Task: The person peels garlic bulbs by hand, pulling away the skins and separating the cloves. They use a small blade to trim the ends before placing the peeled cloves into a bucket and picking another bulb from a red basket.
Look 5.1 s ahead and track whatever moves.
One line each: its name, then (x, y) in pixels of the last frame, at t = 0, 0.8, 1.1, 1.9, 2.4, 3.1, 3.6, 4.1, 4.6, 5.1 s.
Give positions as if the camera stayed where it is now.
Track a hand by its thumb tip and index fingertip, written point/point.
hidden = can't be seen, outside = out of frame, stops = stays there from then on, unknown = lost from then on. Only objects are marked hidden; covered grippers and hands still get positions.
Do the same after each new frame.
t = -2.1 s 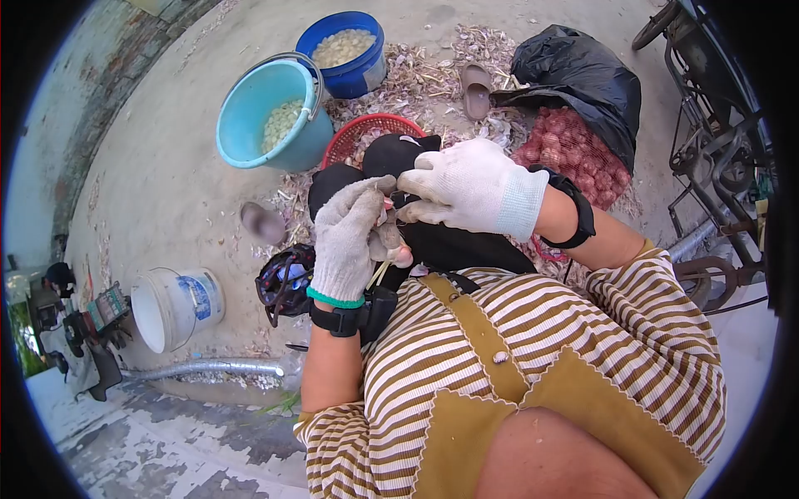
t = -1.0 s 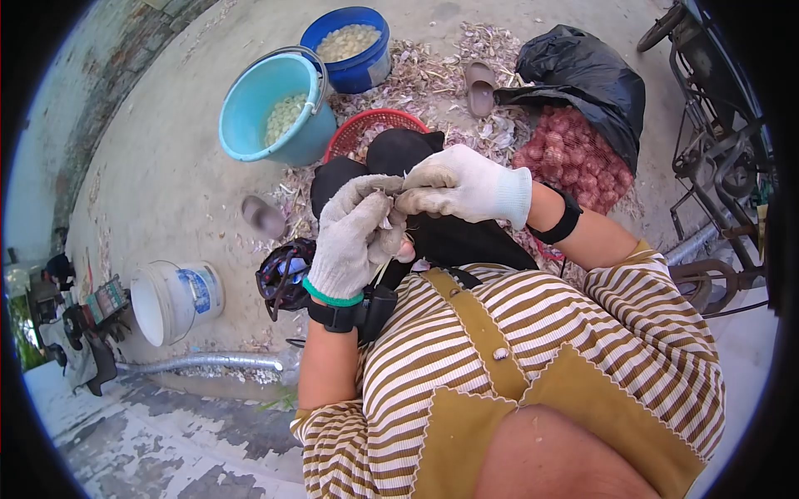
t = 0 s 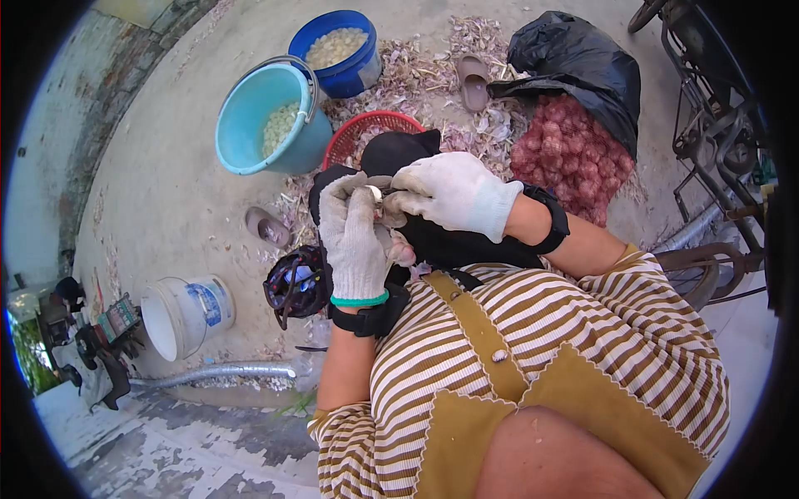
small dark blade: (392, 192) (391, 177) (404, 175) (394, 163) (419, 161) (426, 155) (417, 171) (408, 180) (421, 151) (414, 155)
garlic clove: (375, 195) (383, 211) (365, 200) (378, 184) (385, 186) (395, 188) (391, 191) (391, 190) (388, 187) (397, 198)
left hand: (363, 190)/(363, 178) (371, 205)/(377, 192) (352, 193)/(362, 180) (371, 193)/(370, 179) (379, 185)/(383, 174) (388, 201)/(387, 189) (385, 201)/(386, 190) (382, 201)/(383, 189) (380, 203)/(386, 195) (392, 205)/(397, 198)
right hand: (398, 206)/(404, 191) (399, 189)/(401, 174) (402, 191)/(410, 173) (387, 184)/(390, 181) (395, 190)/(402, 195) (399, 174)/(400, 188) (398, 194)/(399, 197) (399, 199)/(394, 181) (399, 172)/(391, 185) (393, 190)/(395, 189)

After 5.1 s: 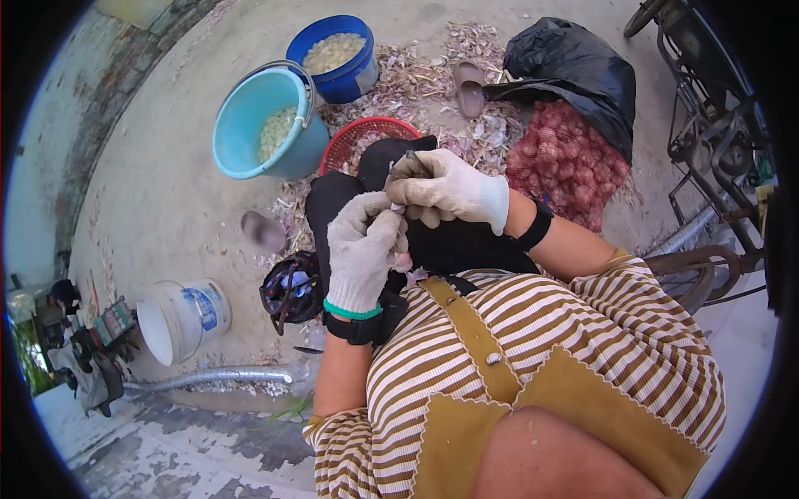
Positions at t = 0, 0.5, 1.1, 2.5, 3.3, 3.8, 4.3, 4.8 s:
small dark blade: (413, 162) (432, 164) (428, 155) (410, 183) (402, 201) (402, 197) (407, 195) hidden
garlic clove: (396, 205) (408, 173) (392, 189) (368, 202) (390, 212) (389, 205) (389, 208) (248, 147)
left hand: (391, 212)/(396, 204) (361, 218)/(371, 208) (392, 202)/(385, 185) (384, 209)/(373, 191) (401, 218)/(386, 212) (400, 215)/(388, 201) (400, 220)/(390, 194) (233, 142)/(245, 144)
right hand: (392, 196)/(393, 195) (406, 160)/(406, 183) (390, 169)/(396, 177) (415, 144)/(392, 200) (416, 218)/(425, 193) (427, 209)/(428, 193) (414, 195)/(416, 203) (441, 126)/(433, 153)

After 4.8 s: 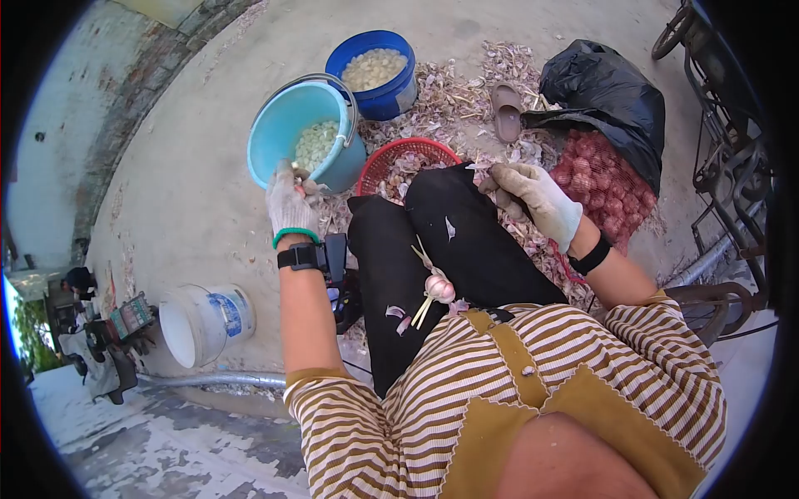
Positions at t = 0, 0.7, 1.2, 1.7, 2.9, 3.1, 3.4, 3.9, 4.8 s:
small dark blade: hidden hidden (468, 160) (472, 182) (452, 204) (455, 204) (453, 210) (460, 227) (447, 227)
pink-skinned garlic clove: hidden (392, 176) (420, 165) (414, 184) (442, 211) (436, 213) (442, 218) (446, 229) (437, 232)
left hand: (282, 160)/(293, 164) (326, 157)/(374, 133) (414, 174)/(413, 148) (415, 195)/(413, 174) (433, 209)/(434, 200) (447, 225)/(426, 186) (439, 219)/(433, 195) (437, 228)/(445, 220) (426, 226)/(434, 224)
right hand: (497, 168)/(487, 191) (401, 182)/(409, 174) (431, 166)/(427, 170) (433, 192)/(428, 194) (466, 222)/(464, 200) (467, 217)/(463, 195) (467, 228)/(465, 205) (467, 245)/(474, 230) (457, 245)/(454, 218)

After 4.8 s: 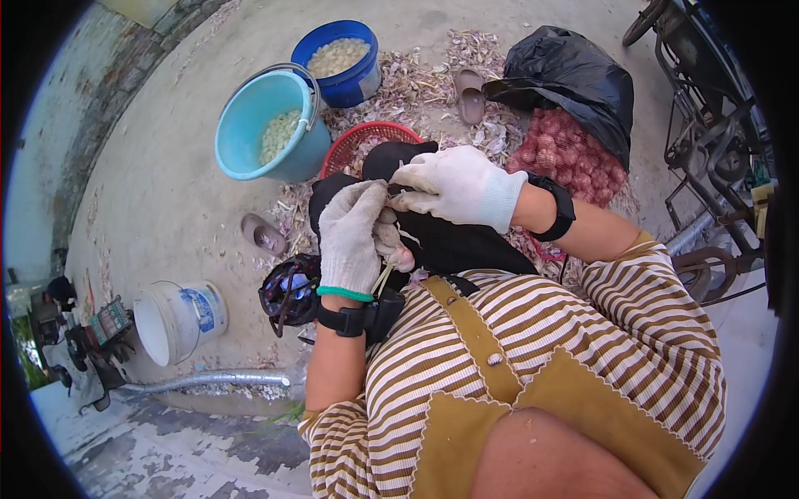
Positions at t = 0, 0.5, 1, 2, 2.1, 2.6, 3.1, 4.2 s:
small dark blade: (395, 190) (398, 190) (399, 196) (397, 168) (399, 169) (416, 169) (405, 205) (409, 205)
pink-skinned garlic clove: (382, 192) (378, 194) (388, 203) (385, 204) (384, 203) (376, 200) (394, 201) (399, 215)
left hand: (372, 189)/(382, 188) (364, 191)/(380, 183) (372, 192)/(381, 190) (376, 198)/(388, 186) (376, 199)/(387, 185) (364, 195)/(377, 199) (385, 194)/(391, 202) (389, 208)/(396, 207)
right hand: (405, 206)/(403, 182) (407, 198)/(401, 207) (416, 209)/(408, 184) (413, 178)/(410, 163) (411, 178)/(409, 163) (422, 183)/(419, 161) (423, 215)/(426, 197) (429, 213)/(424, 196)

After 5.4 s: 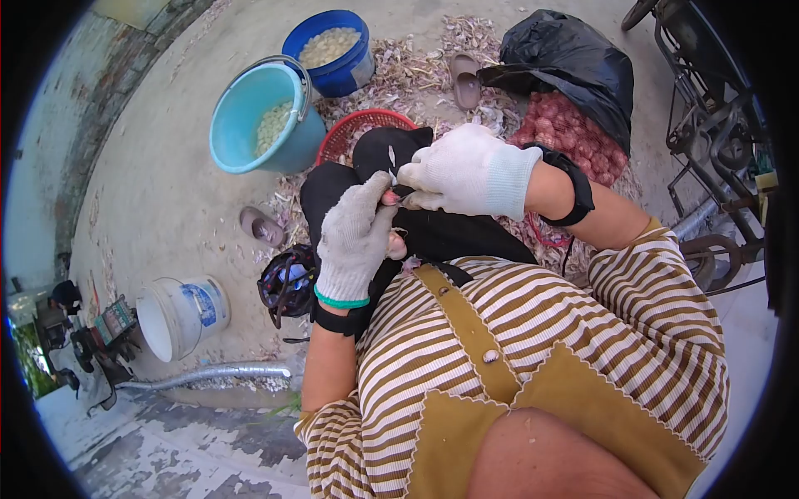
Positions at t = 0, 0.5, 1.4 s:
left hand: (390, 204)/(386, 177) (395, 223)/(395, 191) (363, 195)/(368, 182)
right hand: (420, 203)/(422, 181) (421, 195)/(415, 193) (405, 205)/(404, 183)

